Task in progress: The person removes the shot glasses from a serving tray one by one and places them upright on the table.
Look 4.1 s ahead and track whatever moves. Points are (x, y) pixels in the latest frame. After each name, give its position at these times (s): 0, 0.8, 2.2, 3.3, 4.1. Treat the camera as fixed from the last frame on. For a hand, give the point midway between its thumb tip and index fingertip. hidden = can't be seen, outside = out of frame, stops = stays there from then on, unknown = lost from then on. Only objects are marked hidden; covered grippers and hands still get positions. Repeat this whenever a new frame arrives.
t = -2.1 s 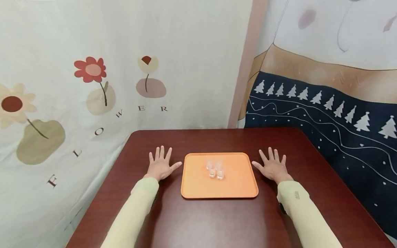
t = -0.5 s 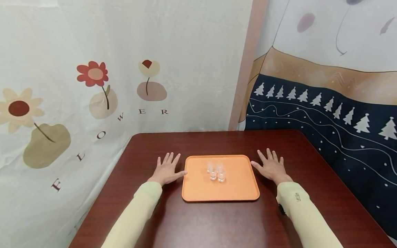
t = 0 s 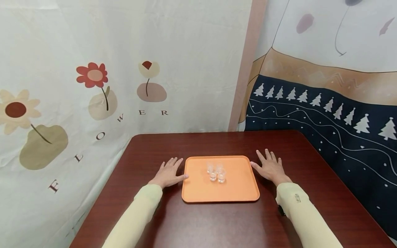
clear shot glass: (221, 178) (221, 178) (221, 178) (221, 176) (232, 168)

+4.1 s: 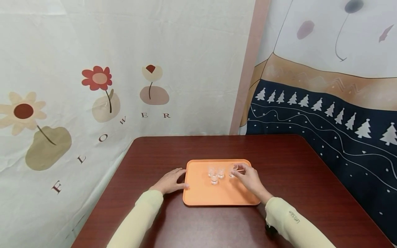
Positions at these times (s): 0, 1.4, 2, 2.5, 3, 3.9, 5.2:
clear shot glass: (233, 172) (263, 162) stops
right hand: (227, 170) (259, 160) (257, 163) (258, 161) (262, 153) (241, 152) (217, 171)

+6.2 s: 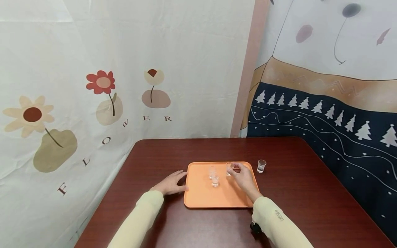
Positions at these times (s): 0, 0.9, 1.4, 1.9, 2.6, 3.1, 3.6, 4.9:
clear shot glass: (230, 170) (247, 167) (258, 169) (264, 173) stops
right hand: (224, 168) (242, 167) (254, 168) (260, 172) (259, 172) (261, 170) (262, 164) (241, 161)

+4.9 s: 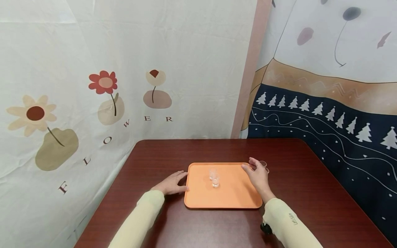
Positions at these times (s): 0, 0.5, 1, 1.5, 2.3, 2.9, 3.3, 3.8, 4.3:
clear shot glass: (215, 182) (215, 182) (215, 182) (216, 182) (217, 181) (223, 177) (230, 175) (240, 175) (252, 176)
right hand: (241, 162) (229, 170) (216, 177) (211, 179) (211, 178) (217, 175) (224, 174) (236, 173) (247, 174)

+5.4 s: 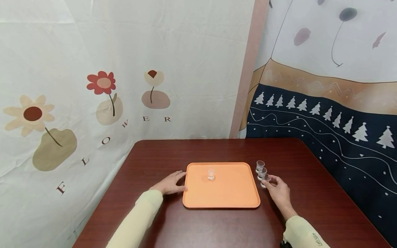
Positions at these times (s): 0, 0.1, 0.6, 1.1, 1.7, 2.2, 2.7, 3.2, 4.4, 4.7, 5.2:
clear shot glass: (211, 174) (211, 174) (211, 174) (211, 174) (211, 174) (211, 174) (211, 174) (211, 174) (212, 173) (215, 172) (226, 173)
right hand: (261, 180) (261, 180) (262, 175) (262, 165) (247, 161) (232, 164) (217, 168) (209, 171) (206, 171) (209, 170) (221, 171)

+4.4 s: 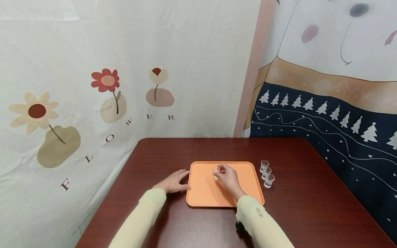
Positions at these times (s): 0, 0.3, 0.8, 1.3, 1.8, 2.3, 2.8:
clear shot glass: (216, 172) (219, 171) (230, 173) (241, 174) (250, 178) (263, 185) (273, 189)
right hand: (210, 170) (213, 169) (225, 170) (235, 172) (245, 176) (257, 182) (267, 187)

